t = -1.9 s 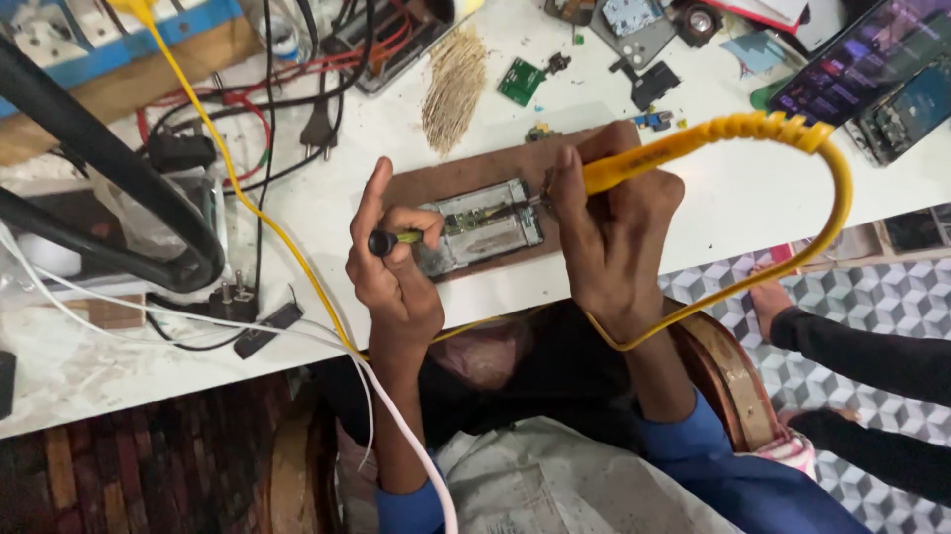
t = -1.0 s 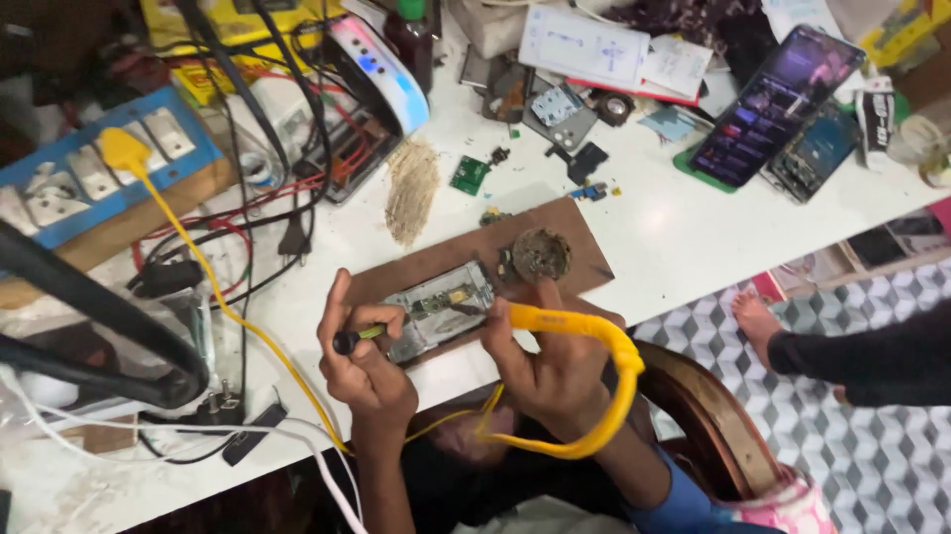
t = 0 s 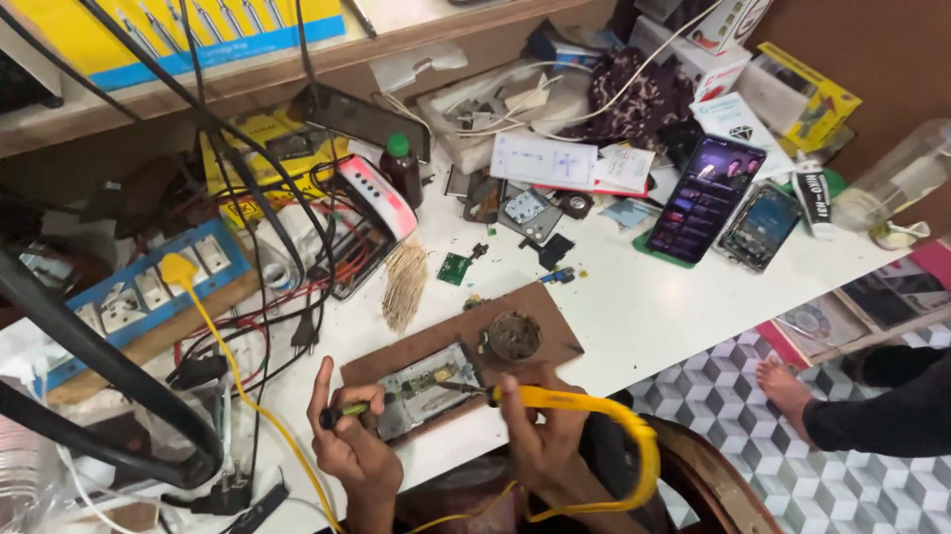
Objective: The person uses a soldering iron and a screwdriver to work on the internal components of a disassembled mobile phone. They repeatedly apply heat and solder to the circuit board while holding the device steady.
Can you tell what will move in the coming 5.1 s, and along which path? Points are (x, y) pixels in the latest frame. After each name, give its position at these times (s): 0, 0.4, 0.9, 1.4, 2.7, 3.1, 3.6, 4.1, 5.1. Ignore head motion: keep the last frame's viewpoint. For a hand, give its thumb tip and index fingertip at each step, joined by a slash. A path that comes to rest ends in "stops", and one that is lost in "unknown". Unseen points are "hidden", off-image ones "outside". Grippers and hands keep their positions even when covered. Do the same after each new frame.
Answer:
yellow soldering iron: (547, 399) (655, 359) (645, 354) (667, 371) (596, 397) (600, 390) (644, 404) (606, 407) (609, 412)
green and black screwdriver: (346, 411) (349, 415) (351, 417) (352, 426) (357, 426) (361, 431) (369, 414) (381, 412) (378, 464)
narrow green phone circuit board: (426, 380) (426, 380) (426, 380) (426, 380) (426, 380) (426, 380) (426, 380) (426, 380) (430, 402)
left hand: (340, 413)/(324, 361) (347, 422)/(327, 365) (345, 420)/(331, 365) (348, 428)/(331, 372) (353, 431)/(345, 374) (355, 438)/(353, 385) (369, 414)/(377, 380) (384, 406)/(395, 390) (384, 464)/(393, 438)
right hand: (505, 404)/(500, 382) (672, 341)/(649, 352) (655, 337)/(629, 341) (687, 363)/(659, 359) (603, 379)/(586, 389) (618, 374)/(590, 385) (670, 396)/(638, 391) (623, 395)/(603, 396) (618, 403)/(604, 395)

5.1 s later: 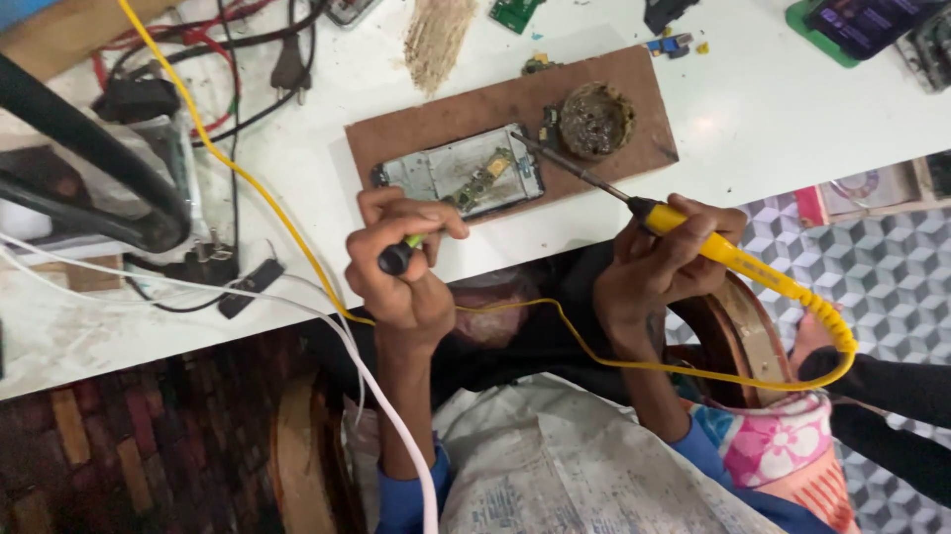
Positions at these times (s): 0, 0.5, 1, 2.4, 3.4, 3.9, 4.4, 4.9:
yellow soldering iron: (687, 231) (713, 259) (642, 257) (678, 234) (693, 237) (675, 197) (668, 256) (626, 272)
green and black screwdriver: (406, 248) (424, 207) (408, 228) (429, 231) (441, 246) (466, 257) (466, 201) (448, 184)
narrow green phone circuit board: (480, 181) (479, 169) (471, 174) (500, 173) (513, 185) (482, 165) (496, 170) (511, 176)
left hand: (417, 249)/(424, 219) (431, 185)/(444, 185) (413, 216)/(420, 211) (437, 214)/(449, 212) (452, 228)/(459, 227) (489, 260)/(481, 239) (473, 179)/(481, 186) (471, 174)/(467, 176)
right hand: (709, 223)/(681, 211) (737, 250)/(705, 239) (649, 239)/(632, 238) (692, 211)/(662, 225) (708, 214)/(678, 226) (695, 172)/(659, 185) (681, 235)/(659, 242) (628, 251)/(615, 252)

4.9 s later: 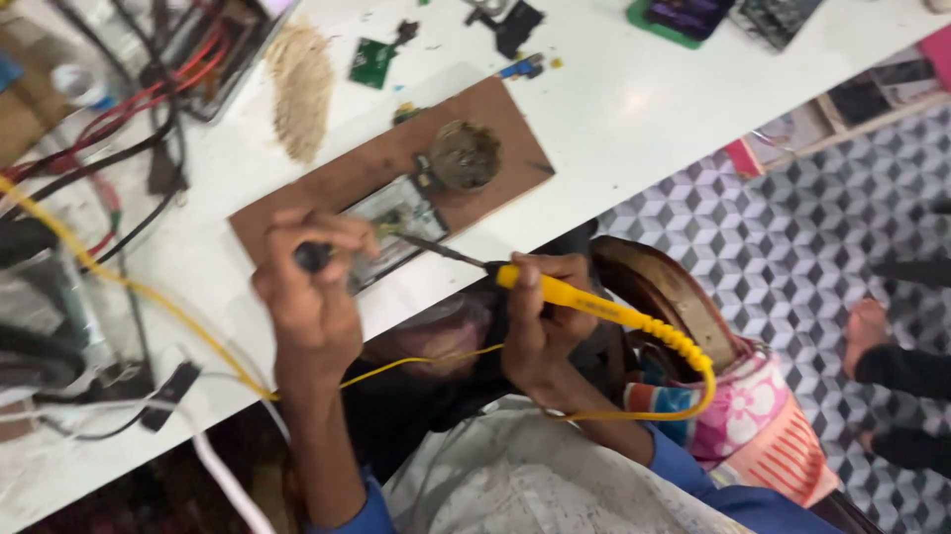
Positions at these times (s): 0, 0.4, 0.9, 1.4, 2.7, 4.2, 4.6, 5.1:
yellow soldering iron: (538, 285) (584, 304) (547, 277) (562, 283) (574, 254) (596, 231) (639, 224) (648, 239)
green and black screwdriver: (324, 252) (287, 339) (315, 246) (320, 304) (309, 252) (278, 275) (298, 229) (296, 246)
left hand: (342, 238)/(345, 239) (307, 337)/(314, 306) (318, 234)/(337, 234) (332, 292)/(341, 280) (317, 239)/(328, 233) (282, 280)/(283, 245) (286, 230)/(313, 213) (288, 263)/(314, 230)
right hand: (533, 265)/(525, 267) (586, 298)/(577, 283) (543, 262)/(533, 256) (563, 271)/(556, 265) (584, 232)/(561, 238) (605, 237)/(596, 207) (664, 233)/(639, 191) (668, 241)/(632, 216)

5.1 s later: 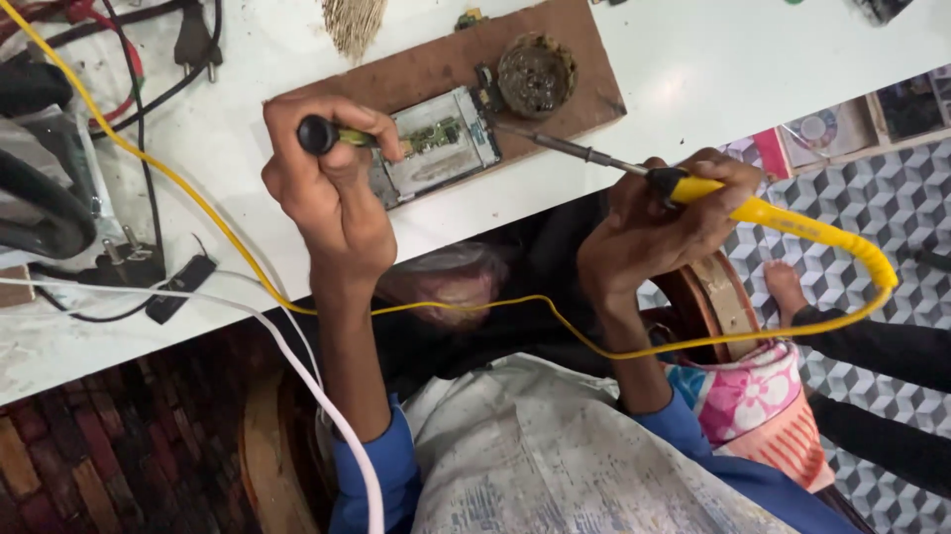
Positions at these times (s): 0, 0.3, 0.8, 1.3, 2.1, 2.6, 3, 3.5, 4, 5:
yellow soldering iron: (716, 197) (686, 162) (669, 137) (676, 150) (631, 90) (765, 97) (737, 111) (701, 106) (715, 132) (666, 124)
green and black screwdriver: (345, 136) (366, 126) (355, 133) (362, 141) (367, 135) (358, 133) (348, 140) stops
left hand: (339, 148)/(362, 127) (361, 133)/(382, 113) (344, 129)/(370, 103) (352, 144)/(383, 115) (361, 139)/(393, 104) (345, 130)/(383, 100) (339, 141)/(367, 108) (334, 140)/(364, 108) (333, 134)/(365, 108) (338, 138)/(365, 65)
right hand: (741, 201)/(701, 172) (707, 144)/(669, 144) (695, 112)/(659, 118) (697, 133)/(671, 130) (594, 45)/(597, 100) (813, 76)/(753, 82) (776, 84)/(726, 92) (727, 74)/(689, 95) (762, 95)/(702, 118) (691, 92)/(644, 113)

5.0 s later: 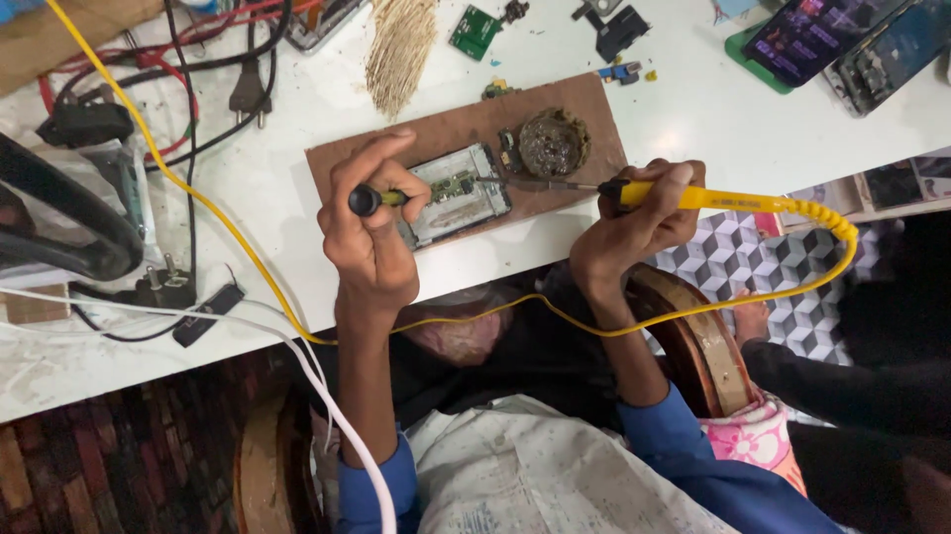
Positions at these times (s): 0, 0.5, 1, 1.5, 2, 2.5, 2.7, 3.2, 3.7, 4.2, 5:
yellow soldering iron: (666, 196) (657, 192) (654, 199) (651, 226) (655, 221) (652, 225) (649, 221) (636, 223) (613, 209) (663, 208) (647, 229)
left hand: (376, 198)/(402, 132) (378, 183)/(410, 121) (383, 192)/(414, 128) (386, 190)/(414, 128) (387, 185)/(415, 137) (382, 193)/(414, 137) (385, 192)/(414, 133) (385, 193)/(417, 134) (380, 189)/(416, 133) (367, 196)/(383, 136) (371, 207)/(391, 139)
right hand: (689, 172)/(647, 184) (677, 172)/(636, 185) (676, 167)/(643, 184) (664, 200)/(639, 207) (682, 194)/(659, 202) (672, 201)/(648, 208) (672, 200)/(645, 204) (652, 188)/(629, 207) (592, 170)/(589, 191) (679, 200)/(651, 182) (667, 200)/(649, 206)

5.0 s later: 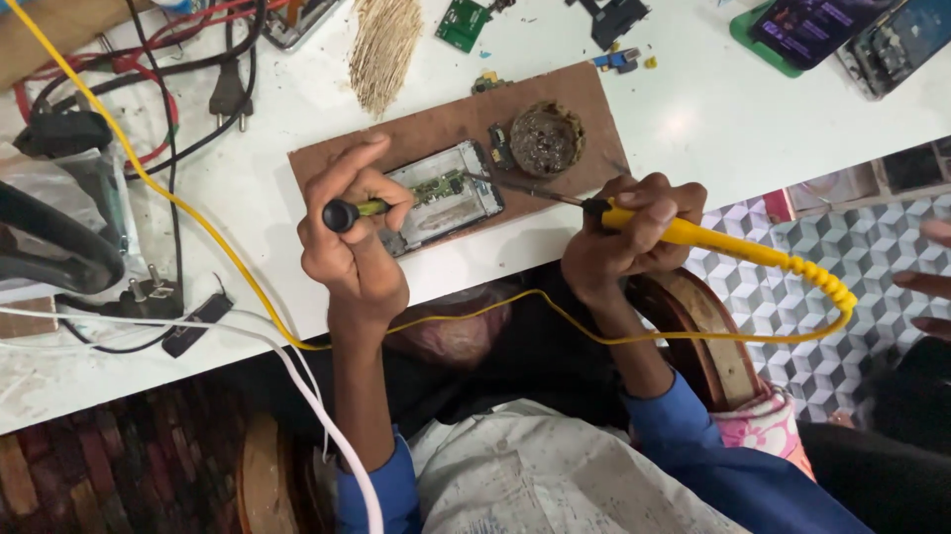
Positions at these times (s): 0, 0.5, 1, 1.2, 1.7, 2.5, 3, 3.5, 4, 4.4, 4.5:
yellow soldering iron: (648, 225) (639, 227) (625, 230) (615, 236) (604, 239) (628, 251) (613, 256) (612, 267) (608, 270) (637, 276) (662, 299)
green and black screwdriver: (364, 209) (361, 206) (361, 210) (355, 211) (366, 212) (372, 206) (375, 210) (374, 212) (372, 211) (365, 198) (384, 202)
left hand: (351, 214)/(374, 140) (349, 209)/(374, 142) (345, 219)/(370, 144) (344, 220)/(367, 151) (353, 222)/(382, 156) (361, 197)/(397, 155) (371, 196)/(400, 160) (373, 203)/(398, 168) (373, 208)/(396, 175) (359, 201)/(388, 144) (383, 190)/(405, 142)
right hand: (669, 195)/(650, 200) (655, 204)/(632, 210) (645, 207)/(620, 213) (627, 207)/(614, 220) (588, 187)/(591, 220) (626, 234)/(616, 228) (609, 235)/(611, 223) (592, 240)/(594, 232) (597, 252)/(597, 239) (624, 241)/(640, 250) (670, 252)/(684, 278)

